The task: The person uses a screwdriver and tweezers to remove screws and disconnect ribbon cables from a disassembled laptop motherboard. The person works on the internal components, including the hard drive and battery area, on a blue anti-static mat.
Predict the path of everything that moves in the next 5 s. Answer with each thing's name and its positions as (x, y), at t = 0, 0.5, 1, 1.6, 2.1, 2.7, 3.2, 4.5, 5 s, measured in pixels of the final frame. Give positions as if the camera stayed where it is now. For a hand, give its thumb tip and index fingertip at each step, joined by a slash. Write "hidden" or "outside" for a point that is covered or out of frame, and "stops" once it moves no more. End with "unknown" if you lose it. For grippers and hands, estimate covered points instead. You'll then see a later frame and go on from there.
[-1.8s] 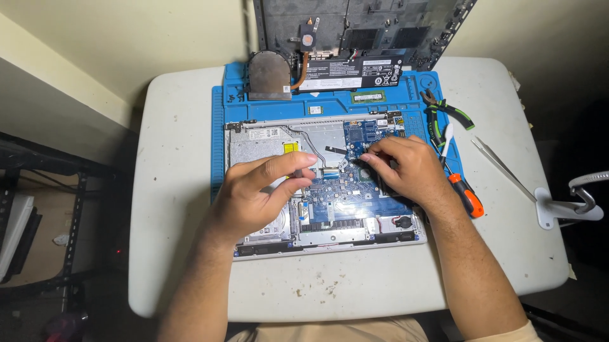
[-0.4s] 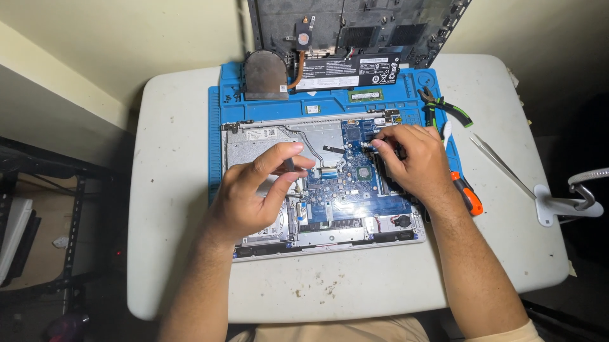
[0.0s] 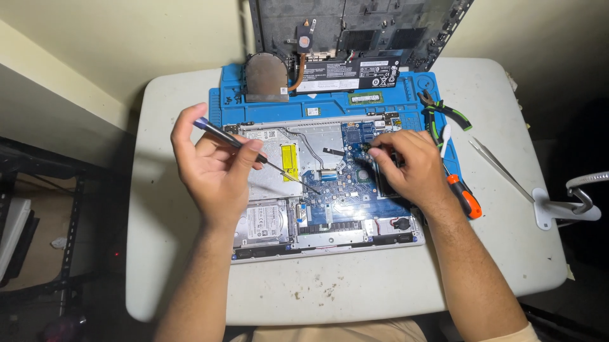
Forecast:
black precision screwdriver with blue cap: (255, 157) (254, 155) (281, 167) (271, 162) (270, 162) (261, 157) (259, 156) (275, 158) (279, 159)
left hand: (255, 139)/(203, 109) (250, 129)/(218, 99) (280, 146)/(268, 117) (259, 133)/(245, 110) (258, 132)/(244, 108) (243, 126)/(228, 106) (237, 125)/(220, 106) (266, 136)/(250, 108) (271, 138)/(255, 108)
right hand: (369, 149)/(373, 145) (314, 204)/(315, 192) (320, 197)/(318, 189) (303, 202)/(306, 200) (299, 202)/(304, 200) (310, 194)/(311, 194) (307, 201)/(307, 197) (308, 191)/(309, 179) (312, 193)/(317, 175)

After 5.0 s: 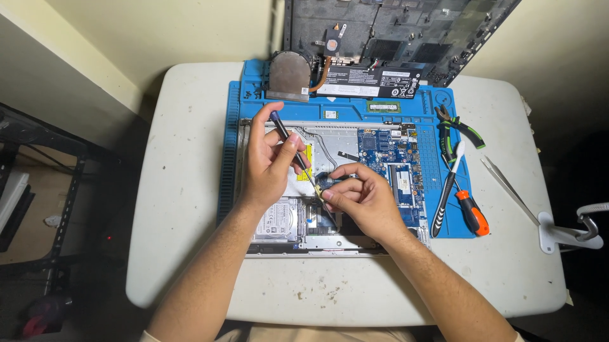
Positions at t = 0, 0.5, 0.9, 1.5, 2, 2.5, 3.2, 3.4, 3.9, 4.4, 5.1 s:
black precision screwdriver with blue cap: (299, 159) (301, 160) (299, 160) (288, 152) (273, 138) (276, 138) (273, 135) (291, 127) (427, 86) (437, 88) (441, 92)
left hand: (294, 136)/(280, 105) (295, 138)/(283, 108) (297, 139)/(284, 107) (272, 130)/(252, 102) (254, 125)/(219, 101) (259, 126)/(228, 103) (254, 123)/(219, 99) (274, 113)/(235, 79) (426, 73)/(442, 27) (436, 79)/(462, 39) (438, 81)/(471, 47)
right hand: (326, 196)/(331, 178) (329, 193)/(332, 178) (324, 199)/(323, 189) (416, 141)/(412, 130) (434, 147)/(425, 134) (435, 156)/(419, 136) (438, 158)/(420, 141) (436, 153)/(423, 139) (431, 155)/(417, 134) (431, 157)/(413, 134) (430, 157)/(412, 135)

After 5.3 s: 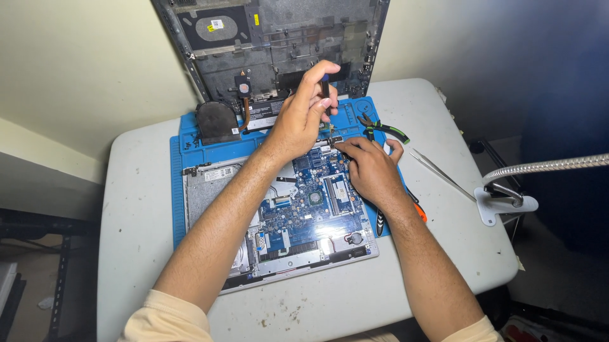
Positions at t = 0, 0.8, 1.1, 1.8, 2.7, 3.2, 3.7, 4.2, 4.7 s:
black precision screwdriver with blue cap: (327, 108) (334, 110) (340, 98) (334, 96) (339, 99) (337, 99) (334, 102) (343, 101) (326, 100)
left hand: (324, 100)/(335, 68) (330, 102)/(346, 73) (345, 102)/(355, 69) (348, 94)/(347, 64) (344, 97)/(356, 61) (341, 100)/(350, 64) (345, 105)/(344, 70) (353, 105)/(358, 71) (327, 94)/(327, 53)
right hand: (357, 163)/(335, 147) (355, 162)/(334, 147) (354, 162)/(335, 148) (354, 158)/(338, 147) (356, 160)/(338, 146) (354, 160)/(339, 146) (343, 156)/(339, 147) (336, 149)/(337, 146) (336, 144)/(338, 144)

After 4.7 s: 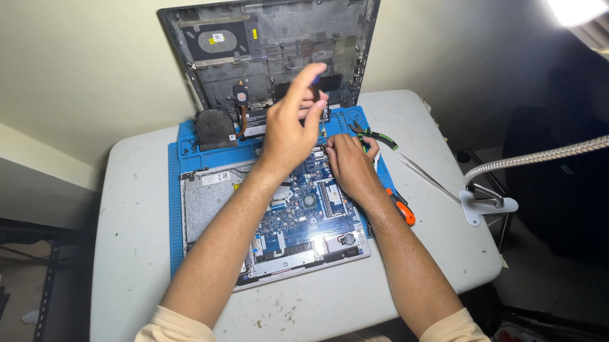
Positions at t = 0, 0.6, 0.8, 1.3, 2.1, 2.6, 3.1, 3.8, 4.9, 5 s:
black precision screwdriver with blue cap: (319, 106) (252, 141) (256, 144) (247, 147) (219, 143) (223, 144) (244, 147) (320, 110) (327, 106) (330, 109)
left hand: (319, 101)/(320, 64) (237, 135)/(205, 118) (242, 136)/(211, 117) (234, 139)/(200, 120) (207, 142)/(171, 131) (213, 144)/(178, 130) (227, 144)/(198, 126) (314, 100)/(314, 72) (324, 99)/(333, 72) (328, 100)/(341, 74)
right hand: (328, 149)/(331, 149) (314, 157)/(313, 154) (317, 155)/(314, 155) (317, 157)/(318, 152) (342, 133)/(342, 120) (336, 129)/(333, 120) (336, 161)/(334, 144) (342, 158)/(336, 145) stops

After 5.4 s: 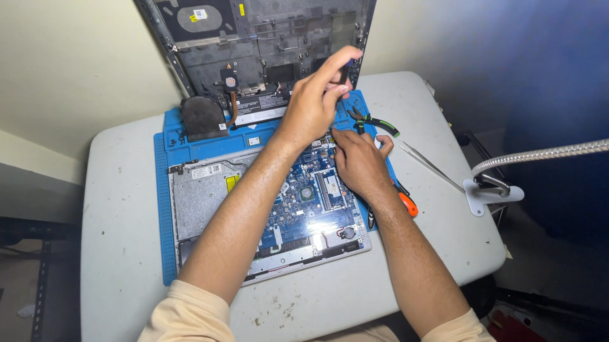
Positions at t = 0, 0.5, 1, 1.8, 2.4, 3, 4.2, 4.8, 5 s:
black precision screwdriver with blue cap: (341, 90) (332, 75) (335, 83) (339, 82) (333, 87) (336, 80) (341, 81) (340, 71) hidden
left hand: (342, 84)/(359, 55) (336, 73)/(342, 38) (342, 74)/(346, 42) (347, 76)/(352, 44) (350, 79)/(347, 41) (347, 82)/(348, 48) (356, 82)/(353, 47) (340, 80)/(346, 42) (347, 81)/(353, 42)

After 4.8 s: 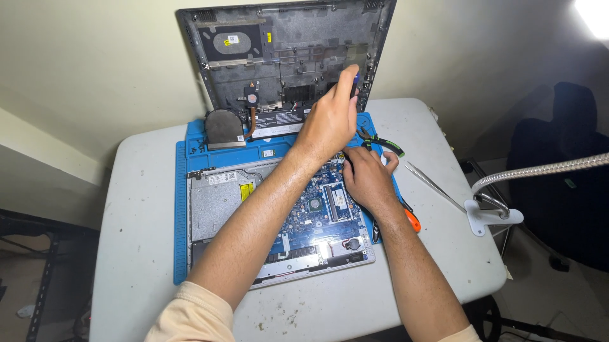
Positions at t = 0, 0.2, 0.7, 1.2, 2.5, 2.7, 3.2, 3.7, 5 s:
black precision screwdriver with blue cap: (353, 93) hidden hidden hidden (272, 140) (225, 164) (219, 173) stops
left hand: (352, 101)/(359, 68) (359, 102)/(365, 69) (363, 110)/(366, 72) (355, 107)/(366, 73) (267, 130)/(240, 108) (208, 156)/(176, 140) (203, 167)/(174, 154) stops
right hand: (350, 164)/(344, 151) (349, 165)/(342, 151) (347, 163)/(344, 152) (346, 151)/(345, 151) (341, 149)/(340, 146) (341, 149)/(340, 145) (342, 148)/(340, 146) (345, 136)/(344, 134) (345, 126)/(342, 124)

